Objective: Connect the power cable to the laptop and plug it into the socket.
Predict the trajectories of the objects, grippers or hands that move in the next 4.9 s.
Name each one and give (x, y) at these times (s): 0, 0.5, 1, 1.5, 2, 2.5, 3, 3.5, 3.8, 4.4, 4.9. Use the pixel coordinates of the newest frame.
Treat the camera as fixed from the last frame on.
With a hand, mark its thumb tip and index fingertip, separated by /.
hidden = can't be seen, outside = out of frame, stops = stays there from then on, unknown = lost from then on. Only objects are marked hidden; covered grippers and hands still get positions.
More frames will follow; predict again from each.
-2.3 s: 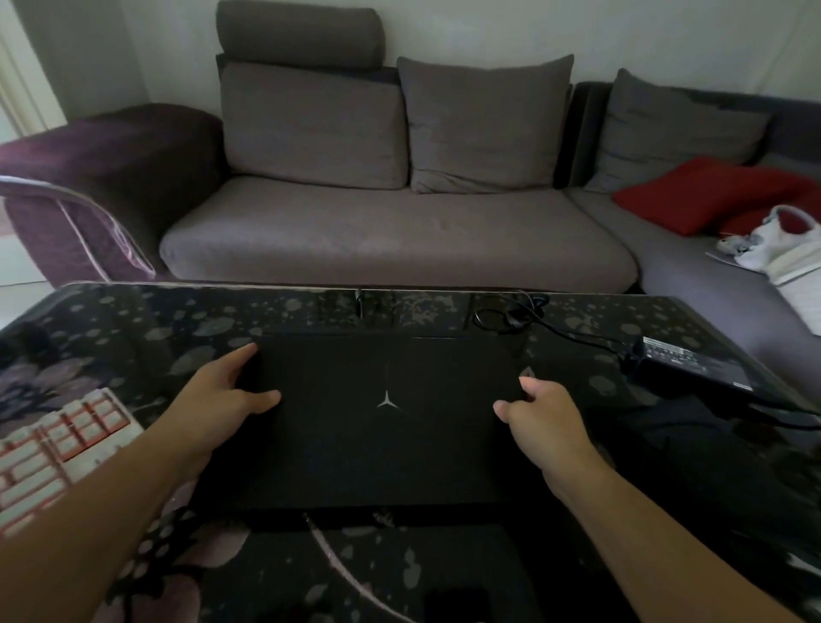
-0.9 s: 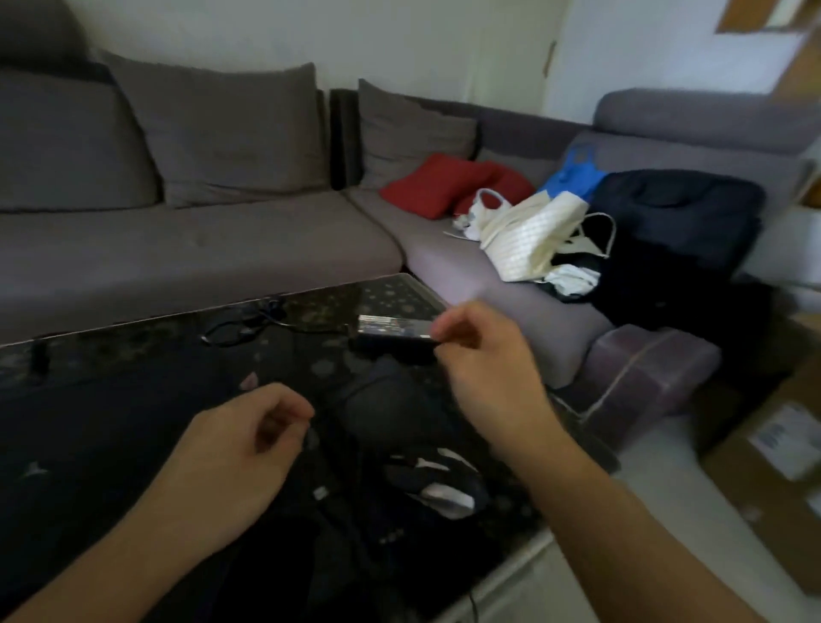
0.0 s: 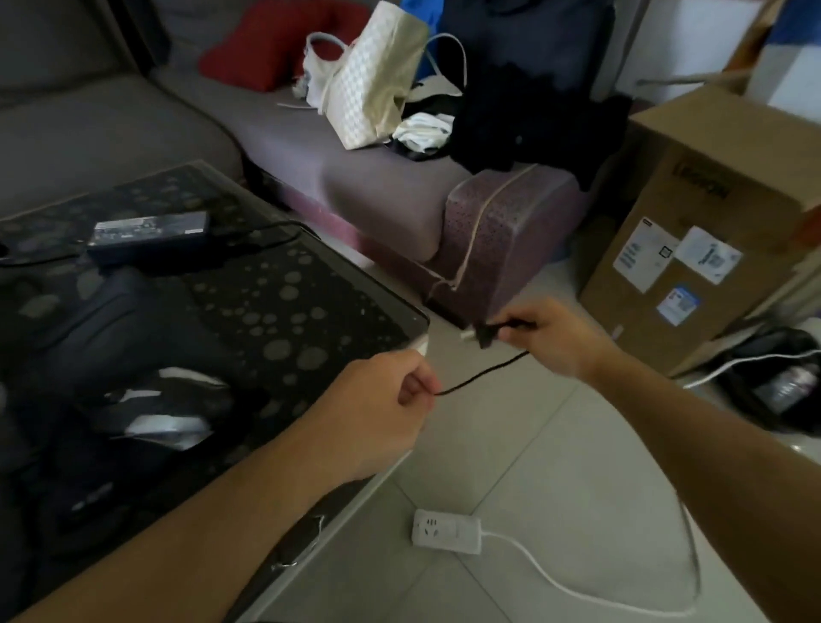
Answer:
black power cord with plug: (488, 334) (489, 405) (449, 513) (480, 457) (595, 401) (572, 405) (548, 412) (549, 417) (537, 423) (511, 426) (512, 427)
white power strip: (446, 530) (446, 530) (438, 530) (463, 455) (550, 416) (537, 405) (523, 412) (526, 423) (514, 419) (496, 419) (495, 418)
left hand: (426, 396)/(440, 393) (483, 416)/(490, 386) (423, 455)/(431, 445) (438, 502)/(443, 417) (539, 444)/(535, 369) (549, 436)/(529, 359) (538, 437)/(511, 351) (543, 451)/(520, 365) (540, 453)/(510, 365) (520, 451)/(497, 365) (519, 454)/(501, 365)
right hand: (501, 330)/(494, 335) (507, 410)/(492, 407) (459, 535)/(459, 501) (462, 493)/(463, 458) (626, 407)/(594, 410) (591, 396)/(599, 428) (566, 407)/(572, 430) (569, 397)/(572, 430) (553, 411)/(556, 438) (524, 425)/(529, 449) (526, 427)/(532, 449)

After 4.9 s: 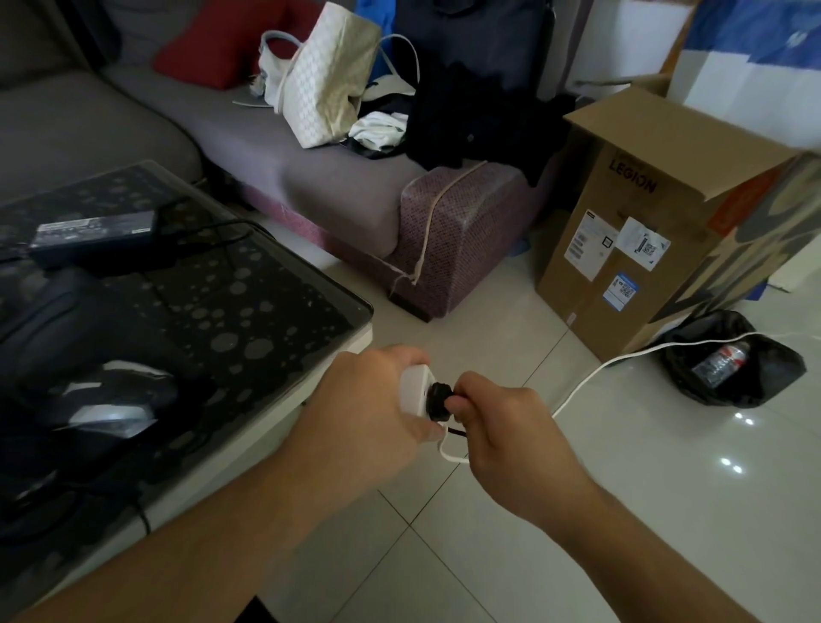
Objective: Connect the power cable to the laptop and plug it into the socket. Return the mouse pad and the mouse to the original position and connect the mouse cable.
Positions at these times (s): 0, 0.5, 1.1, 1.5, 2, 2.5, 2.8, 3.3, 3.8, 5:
black power cord with plug: (439, 401) (432, 404) (425, 400) (418, 417) (413, 476) (400, 487) (400, 487) hidden hidden hidden
white power strip: (417, 392) (428, 403) (427, 403) (431, 419) (417, 480) (410, 487) (399, 498) hidden hidden hidden
black and silver mouse: (112, 401) (112, 401) (112, 401) (112, 401) (112, 401) (112, 401) (112, 401) (112, 401) (112, 401) outside
left hand: (442, 424)/(429, 346) (438, 421)/(432, 368) (433, 417)/(425, 366) (416, 432)/(409, 379) (375, 405)/(384, 390) (383, 405)/(405, 385) (355, 359)/(365, 344) outside outside outside
right hand: (451, 400)/(458, 420) (450, 453)/(449, 429) (477, 437)/(462, 368) (438, 452)/(433, 409) (446, 476)/(439, 463) (433, 489)/(407, 449) (452, 443)/(416, 443) outside outside (39, 453)/(60, 392)

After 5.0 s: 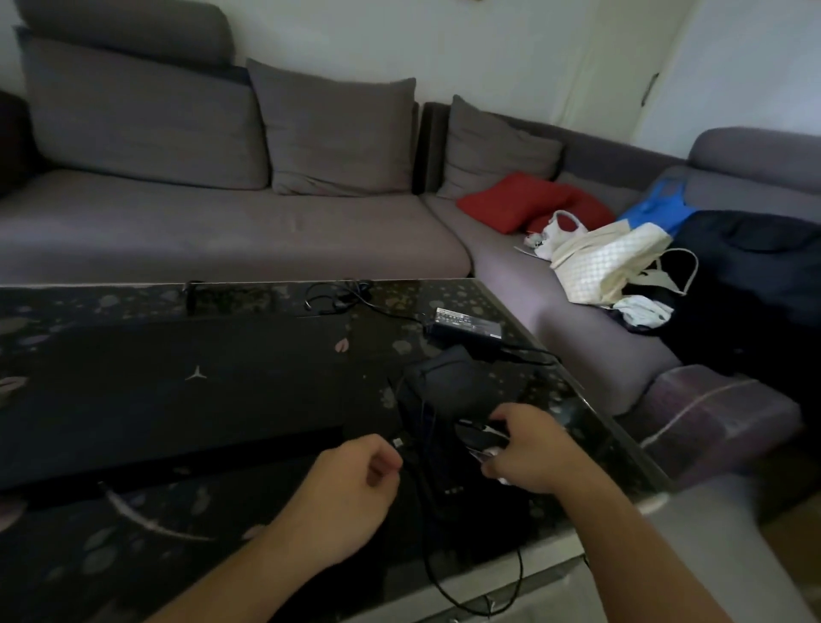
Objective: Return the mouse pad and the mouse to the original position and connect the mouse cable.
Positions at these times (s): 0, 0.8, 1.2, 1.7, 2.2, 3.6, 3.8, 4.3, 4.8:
black and silver mouse: (485, 443) (303, 346) (295, 373) (336, 394) (376, 403) (504, 434) (579, 474) (592, 471) (592, 471)
Spider-Man mouse pad: (459, 417) (463, 424) (460, 425) (513, 454) (523, 454) stops
black mouse USB cable: (421, 495) (421, 495) (421, 495) (421, 495) (421, 495) (368, 348) (319, 303) (397, 355) (293, 319)
left hand: (405, 471)/(413, 466) (309, 318)/(320, 298) (314, 343)/(332, 323) (355, 370)/(371, 353) (394, 373)/(412, 361) (366, 324)/(372, 309) (302, 271)/(327, 265) (422, 364)/(452, 343) (259, 280)/(281, 269)
right hand: (483, 476)/(486, 439) (440, 478)/(497, 403) (455, 443)/(483, 414) (566, 424)/(583, 424) (469, 418)/(464, 382) (480, 405)/(474, 426) (556, 427)/(560, 436) (404, 401)/(399, 392) (595, 423)/(603, 434)

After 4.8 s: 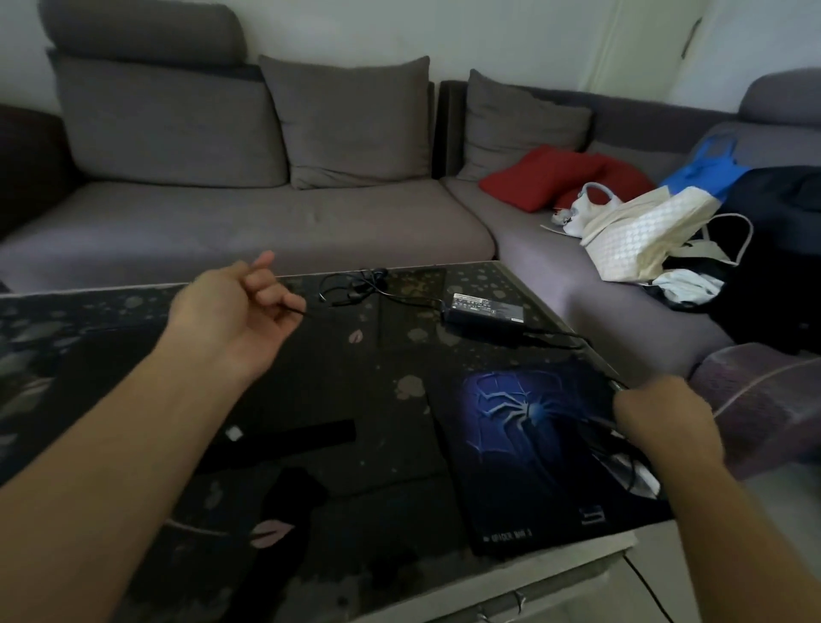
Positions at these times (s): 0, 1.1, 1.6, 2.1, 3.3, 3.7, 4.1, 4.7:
black laptop: (141, 375) (141, 375) (239, 367) (222, 349) (213, 364) (214, 378) (196, 389) (196, 389)
black mouse USB cable: (301, 312) (370, 329) (367, 329) (356, 309) (348, 322) (349, 346) (349, 346) (372, 321)
left hand: (255, 272)/(276, 260) (370, 426)/(376, 408) (362, 419)/(354, 407) (344, 384)/(338, 376) (350, 402)/(340, 395) (356, 430)/(345, 421) (320, 353)/(318, 332) (324, 355)/(320, 333)
right hand: (627, 411)/(637, 423) (375, 324)/(369, 325) (378, 331)/(369, 331) (364, 316)/(361, 312) (360, 317)/(349, 320) (351, 346)/(343, 336) (352, 344)/(341, 338) (380, 315)/(369, 330)

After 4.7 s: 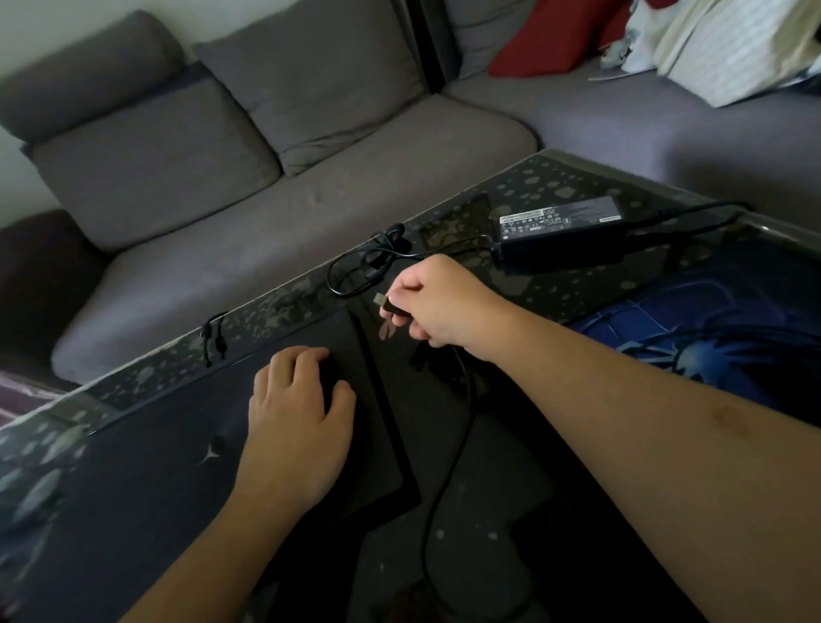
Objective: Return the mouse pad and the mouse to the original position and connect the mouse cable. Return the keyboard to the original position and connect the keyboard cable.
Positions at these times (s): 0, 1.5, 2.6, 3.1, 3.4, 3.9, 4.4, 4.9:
black laptop: (208, 469) (208, 469) (208, 469) (208, 469) (208, 469) (201, 476) (174, 488) (145, 503)
black mouse USB cable: (391, 306) (378, 349) (434, 352) (412, 227) (379, 348) (383, 330) stops
left hand: (342, 379)/(331, 347) (344, 380)/(331, 348) (347, 380)/(331, 349) (342, 377)/(329, 349) (331, 387)/(317, 348) (48, 606)/(6, 574) outside outside
right hand: (402, 292)/(394, 318) (385, 348)/(369, 343) (490, 318)/(490, 306) (450, 129)/(457, 108) (376, 326)/(375, 300) (305, 475)/(360, 375) (307, 473)/(356, 384) (260, 507)/(287, 408)

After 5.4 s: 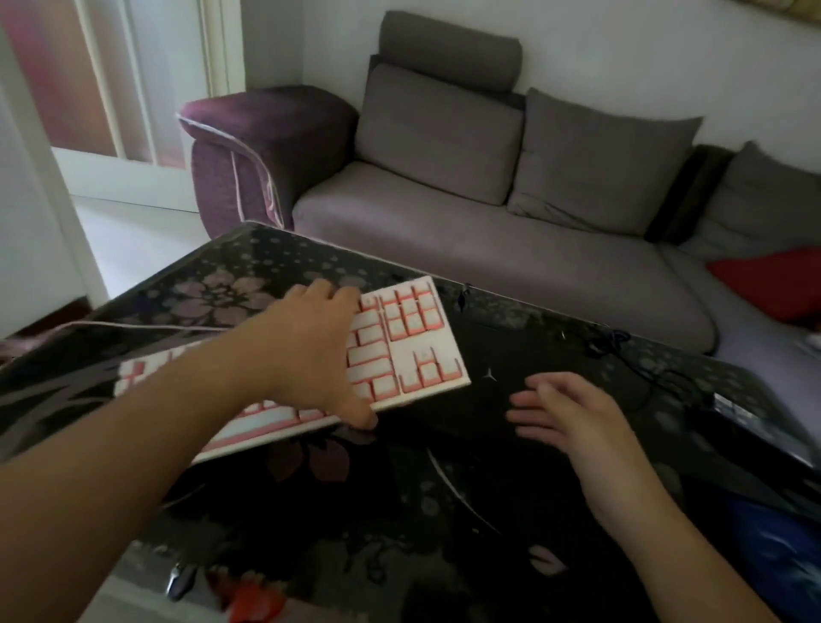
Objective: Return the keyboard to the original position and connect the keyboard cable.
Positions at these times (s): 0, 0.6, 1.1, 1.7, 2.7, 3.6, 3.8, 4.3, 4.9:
white and pink keyboard: (301, 372) (450, 526) (451, 518) (428, 519) stops
pink keyboard cable: (122, 328) (383, 320) (383, 320) (373, 313) (511, 374) (508, 366) (484, 369) (405, 318) (245, 314)
left hand: (377, 429)/(362, 304) outside/(569, 464) (536, 548)/(519, 453) (348, 376)/(366, 351) (512, 390)/(539, 369) (503, 374)/(493, 400) (481, 376)/(473, 396) (400, 324)/(404, 344) (333, 296)/(343, 313)
right hand: (536, 387)/(524, 385) (640, 492)/(606, 529) (607, 485)/(596, 493) (589, 483)/(583, 476) (571, 375)/(538, 384) (666, 371)/(647, 376) (682, 370)/(665, 372) (584, 363)/(558, 354) (340, 298)/(335, 298)

